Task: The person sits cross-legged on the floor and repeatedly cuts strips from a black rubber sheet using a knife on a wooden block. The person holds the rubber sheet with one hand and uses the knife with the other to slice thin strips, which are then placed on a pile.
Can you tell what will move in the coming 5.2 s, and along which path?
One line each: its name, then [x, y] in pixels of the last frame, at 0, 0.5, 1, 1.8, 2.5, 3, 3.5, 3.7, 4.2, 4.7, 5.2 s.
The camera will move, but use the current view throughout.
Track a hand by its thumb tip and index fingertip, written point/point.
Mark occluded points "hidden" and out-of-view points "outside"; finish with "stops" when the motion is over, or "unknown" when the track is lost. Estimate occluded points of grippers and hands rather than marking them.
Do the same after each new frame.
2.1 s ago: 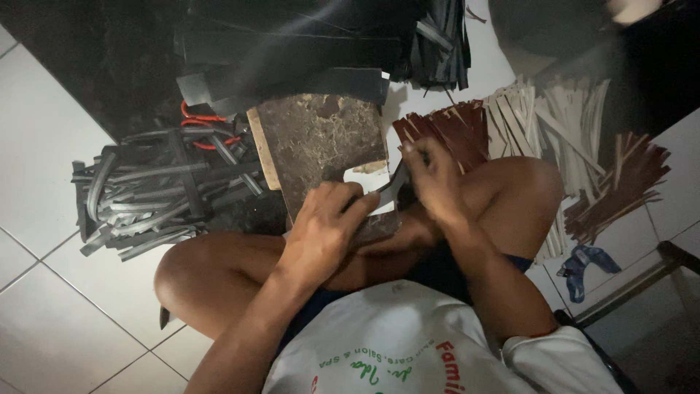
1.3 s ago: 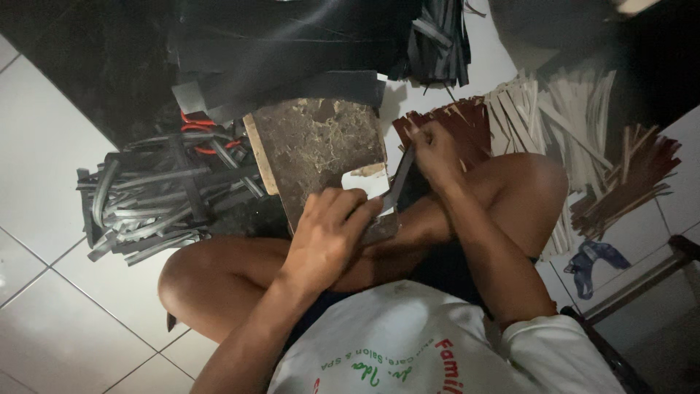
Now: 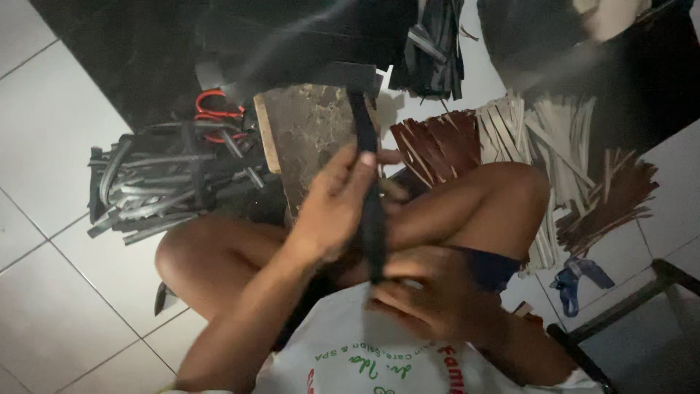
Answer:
black rubber strip: [372, 192] [328, 191] [314, 198] [323, 200] [335, 191] [366, 180] [380, 179] [382, 179] [387, 173] [390, 171] [414, 153]
left hand: [370, 163]/[383, 152] [338, 212]/[338, 178] [344, 207]/[350, 184] [350, 201]/[363, 179] [347, 192]/[361, 175] [350, 191]/[365, 174] [356, 198]/[366, 175] [355, 202]/[367, 174] [357, 197]/[369, 173] [363, 198]/[374, 175] [386, 192]/[385, 175]
right hand: [383, 310]/[386, 289] [376, 191]/[371, 173] [383, 191]/[367, 176] [382, 161]/[382, 166] [392, 149]/[388, 156] [400, 140]/[398, 148] [406, 134]/[408, 145] [407, 131]/[410, 140] [410, 122]/[414, 129] [412, 117]/[418, 127] [469, 96]/[470, 102]

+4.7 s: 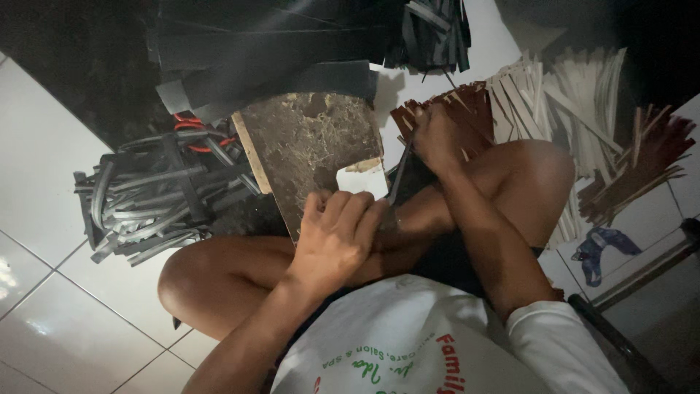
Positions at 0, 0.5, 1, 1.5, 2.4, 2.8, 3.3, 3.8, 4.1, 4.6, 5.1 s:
black rubber strip: [397, 178] [423, 158] [362, 3] hidden hidden hidden hidden hidden hidden hidden hidden
black rubber strip: hidden hidden hidden [288, 53] [313, 226] [315, 227] [325, 231] [331, 224] [343, 217] [382, 196] [395, 188]
left hand: [370, 226]/[381, 199] [396, 219]/[393, 201] [229, 102]/[217, 71] [239, 73]/[246, 19] [348, 230]/[350, 209] [343, 236]/[355, 210] [359, 234]/[369, 205] [347, 228]/[362, 206] [350, 225]/[366, 202] [356, 223]/[372, 198] [361, 222]/[377, 196]
right hand: [416, 104]/[424, 113] [484, 77]/[485, 82] outside [345, 59]/[345, 22] [389, 208]/[375, 192] [389, 211]/[373, 204] [392, 185]/[391, 177] [393, 165]/[392, 171] [403, 155]/[398, 161] [416, 137]/[412, 146] [422, 121]/[422, 134]

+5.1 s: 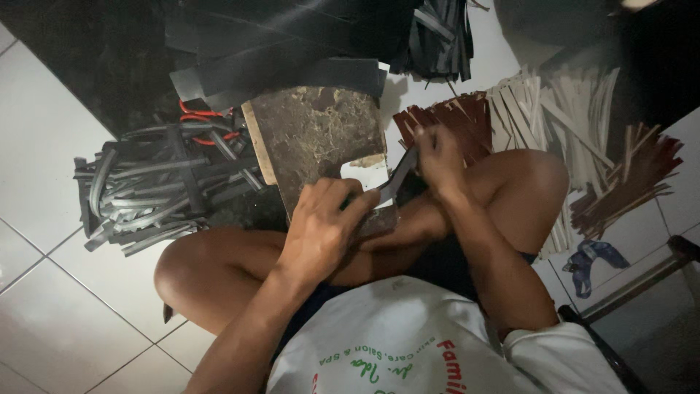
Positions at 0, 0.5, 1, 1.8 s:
black rubber strip: [390, 188] [395, 183] [408, 170] [378, 224]
left hand: [358, 215]/[374, 192] [361, 219]/[377, 193] [376, 221]/[391, 190] [372, 214]/[382, 183]
right hand: [418, 128]/[418, 141] [420, 117]/[423, 128] [439, 106]/[443, 115] [374, 337]/[378, 313]

